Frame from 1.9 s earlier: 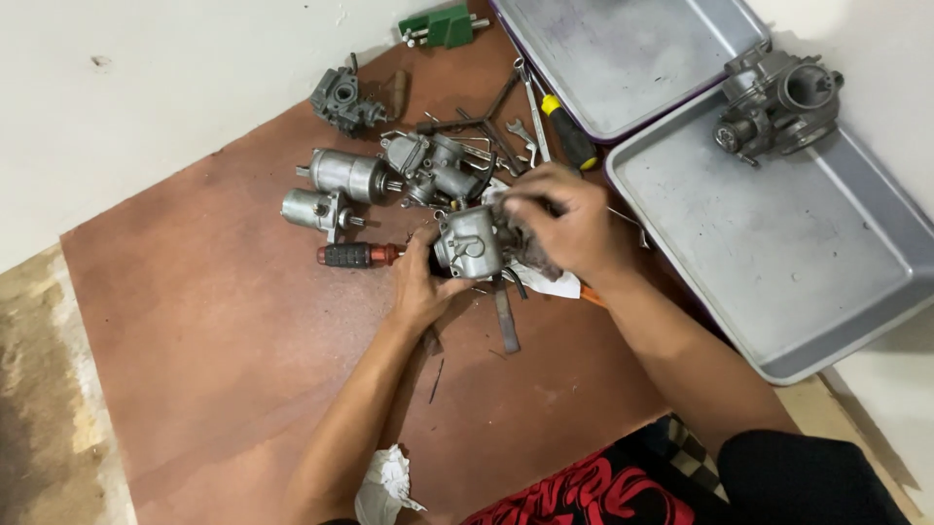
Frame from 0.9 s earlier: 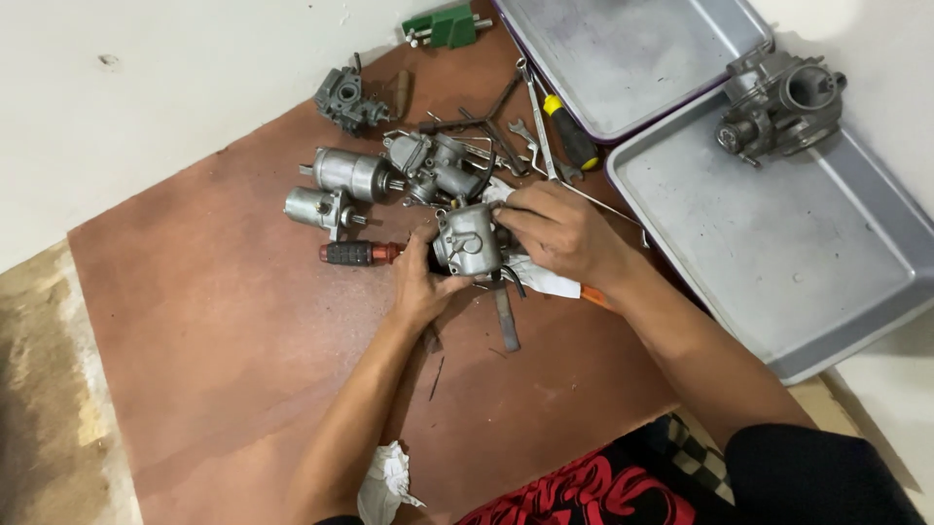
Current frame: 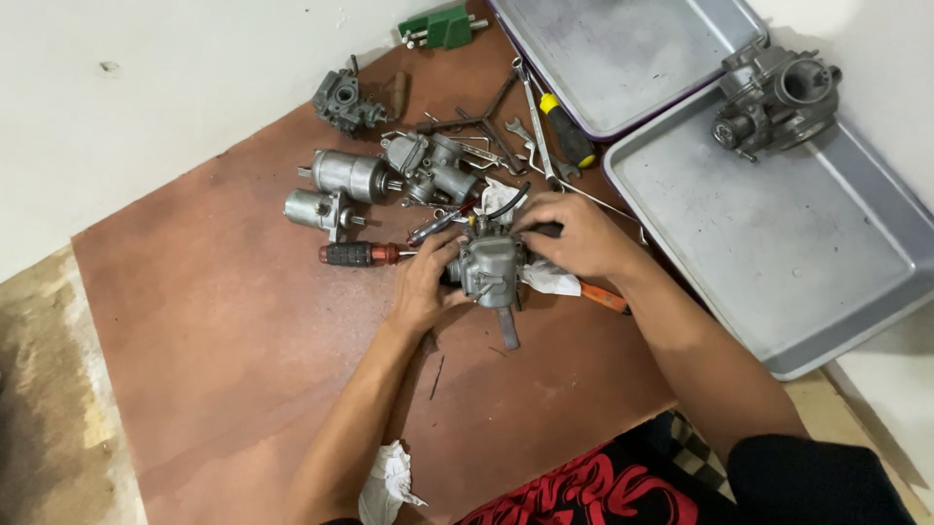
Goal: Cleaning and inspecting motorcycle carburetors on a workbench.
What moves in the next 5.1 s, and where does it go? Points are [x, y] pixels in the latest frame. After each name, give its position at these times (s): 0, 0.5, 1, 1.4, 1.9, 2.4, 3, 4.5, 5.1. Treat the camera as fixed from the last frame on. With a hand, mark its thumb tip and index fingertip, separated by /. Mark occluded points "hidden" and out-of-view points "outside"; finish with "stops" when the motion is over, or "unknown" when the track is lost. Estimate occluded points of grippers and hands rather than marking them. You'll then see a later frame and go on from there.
silver carburetor with float bowl: [487, 265] [483, 247] [471, 230] [470, 242] [469, 239] [475, 238] [451, 222] [457, 222] [470, 227]
dirty gray-brown rag: [544, 232] [544, 234] [514, 199] [476, 205] [520, 226] [565, 248] [609, 213] [581, 242] [507, 243]
left hand: [480, 294]/[465, 242] [476, 270]/[454, 234] [467, 253]/[436, 221] [475, 264]/[442, 223] [477, 265]/[442, 223] [476, 266]/[443, 224] [467, 252]/[422, 209] [470, 253]/[428, 209] [480, 256]/[439, 207]
right hand: [523, 242]/[517, 236] [514, 227]/[511, 224] [488, 190]/[486, 190] [464, 207]/[474, 205] [482, 226]/[494, 232] [487, 175]/[479, 141] [519, 219]/[485, 181] [557, 220]/[562, 208] [484, 237]/[483, 211]

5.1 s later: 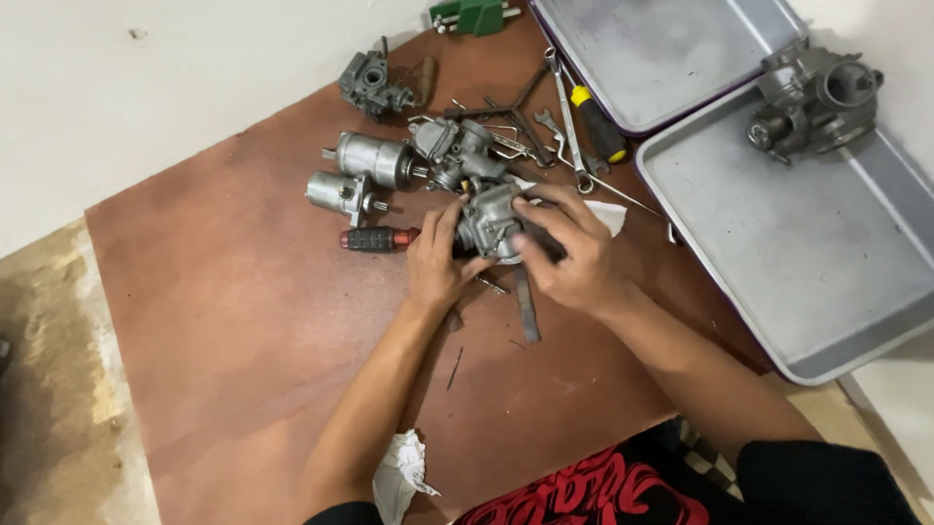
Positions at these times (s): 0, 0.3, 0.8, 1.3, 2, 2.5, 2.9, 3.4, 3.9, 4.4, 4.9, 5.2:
silver carburetor with float bowl: [492, 222] [496, 210] [494, 193] [495, 197] [499, 188] [498, 191] [498, 197] [480, 214] stops
dirty gray-brown rag: [543, 236] [546, 218] [545, 175] [538, 184] [532, 223] [546, 209] [554, 199] [539, 199] [551, 236] [537, 259] [531, 230] [540, 275]
left hand: [500, 252]/[463, 200] [512, 269]/[461, 192] [498, 246]/[465, 196] [493, 243]/[467, 200] [492, 240]/[463, 199] [497, 245]/[467, 205] [454, 241]/[427, 201] [480, 253]/[451, 193] [483, 242]/[450, 192] stops
right hand: [513, 230]/[514, 204] [504, 228]/[520, 178] [509, 190]/[512, 148] [519, 193]/[514, 179] [511, 209]/[503, 195] [493, 214]/[534, 157] [504, 219]/[511, 161] [503, 230]/[481, 174] [536, 239]/[529, 220] [523, 261]/[509, 248] [528, 246]/[521, 226] [526, 261]/[507, 246]

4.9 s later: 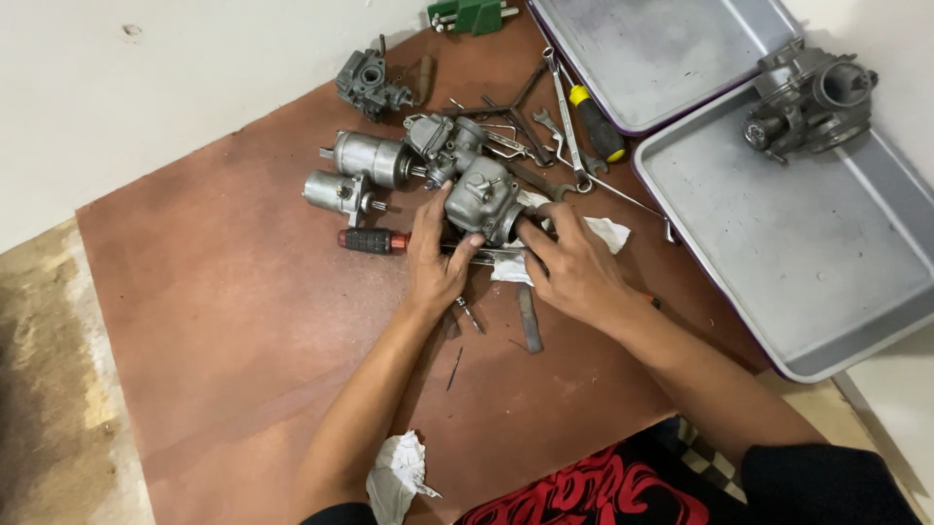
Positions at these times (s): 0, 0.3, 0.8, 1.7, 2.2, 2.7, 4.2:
silver carburetor with float bowl: [483, 201] [486, 206] [490, 206] [488, 205] [487, 201] [487, 195] [503, 214]
dirty gray-brown rag: [534, 229] [544, 274] [552, 287] [526, 221] [523, 236] [539, 218] [580, 232]
left hand: [486, 238]/[452, 186] [487, 242]/[453, 190] [489, 244]/[456, 191] [491, 245]/[457, 189] [488, 236]/[452, 185] [459, 244]/[450, 184] [466, 228]/[465, 193]
right hand: [530, 245]/[523, 225] [529, 260]/[510, 245] [534, 257]/[514, 235] [523, 233]/[516, 224] [526, 254]/[535, 259] [507, 232]/[523, 187] [534, 194]/[534, 200]

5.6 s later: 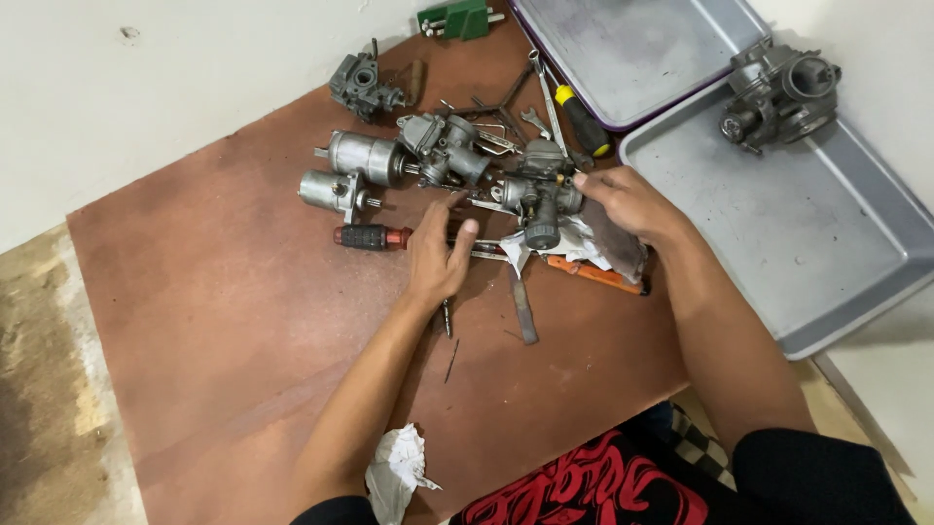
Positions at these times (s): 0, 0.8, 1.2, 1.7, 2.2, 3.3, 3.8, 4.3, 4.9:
silver carburetor with float bowl: [541, 191] [562, 201] stops
dirty gray-brown rag: [617, 244] [629, 270] [629, 264] [609, 305] [607, 312] [589, 263] [619, 282] [619, 284] [599, 264]
left hand: [472, 222]/[468, 193] [531, 273]/[537, 208] [541, 258]/[521, 197] [551, 269]/[551, 204] stops
right hand: [584, 179]/[591, 211] [603, 214]/[600, 198] [607, 219]/[618, 198] [579, 243]/[576, 239] [573, 258]/[570, 253] [575, 251]/[567, 250] [606, 239]/[602, 233] [599, 246]/[593, 237] [576, 247]/[573, 244]

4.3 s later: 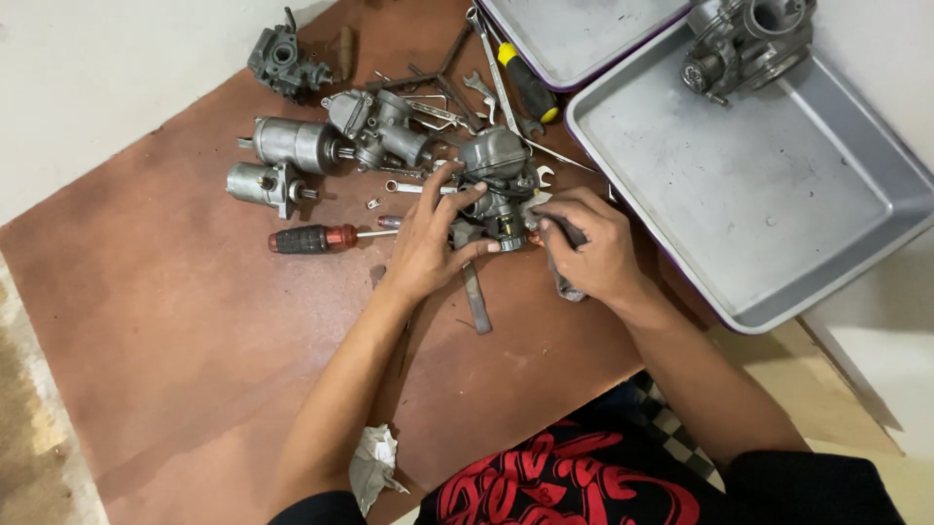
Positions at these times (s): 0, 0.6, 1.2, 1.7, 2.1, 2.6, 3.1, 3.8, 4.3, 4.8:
silver carburetor with float bowl: [498, 181] [497, 179] [496, 182] [496, 180] [493, 182] [488, 167] [478, 149] [488, 149] stops
dirty gray-brown rag: [565, 260] [545, 238] [539, 250] [552, 247] [530, 247] [551, 222] [544, 170] [515, 225] [513, 181] [511, 231]
left hand: [500, 248]/[485, 184] [499, 246]/[486, 184] [500, 249]/[485, 188] [500, 249]/[470, 183] [499, 248]/[426, 151] [473, 216]/[438, 162] [468, 212]/[428, 156] [475, 223]/[457, 148] [476, 226]/[461, 157] [479, 225]/[476, 164]
right hand: [543, 219]/[535, 211] [520, 221]/[516, 219] [521, 236]/[517, 235] [523, 230]/[519, 228] [503, 252]/[519, 217] [536, 202]/[540, 167] [545, 140]/[538, 112] [512, 179]/[507, 170] [526, 185]/[518, 166] [512, 182]/[504, 166]

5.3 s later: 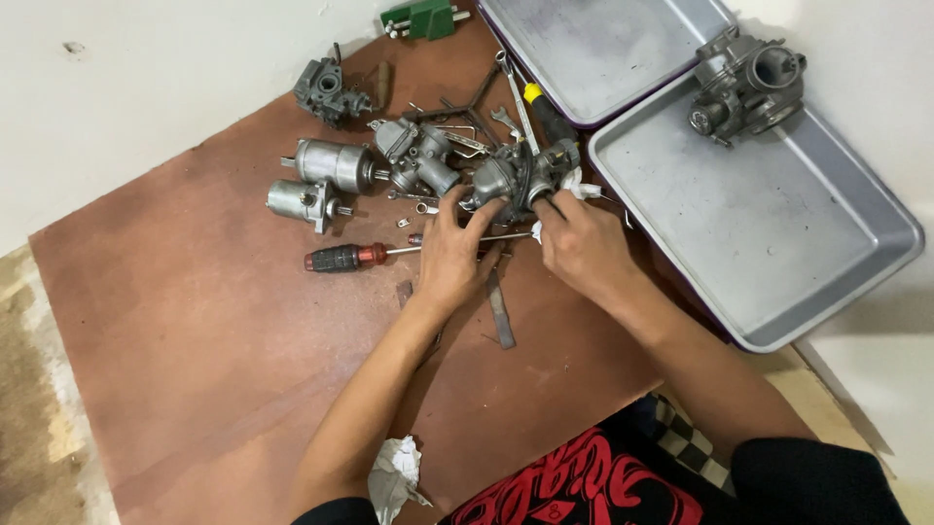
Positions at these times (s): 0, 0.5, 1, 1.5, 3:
silver carburetor with float bowl: [520, 179] [520, 181] [523, 183] [514, 184] [523, 223]
dirty gray-brown rag: [544, 204] [595, 231] [602, 221] [555, 302] [555, 302]
left hand: [500, 248]/[502, 199] [502, 247]/[501, 196] [496, 241]/[475, 177] [496, 240]/[476, 174] [483, 249]/[454, 171]
right hand: [551, 216]/[539, 203] [575, 185]/[558, 139] [578, 193]/[571, 148] [551, 205]/[543, 174] [548, 249]/[549, 191]

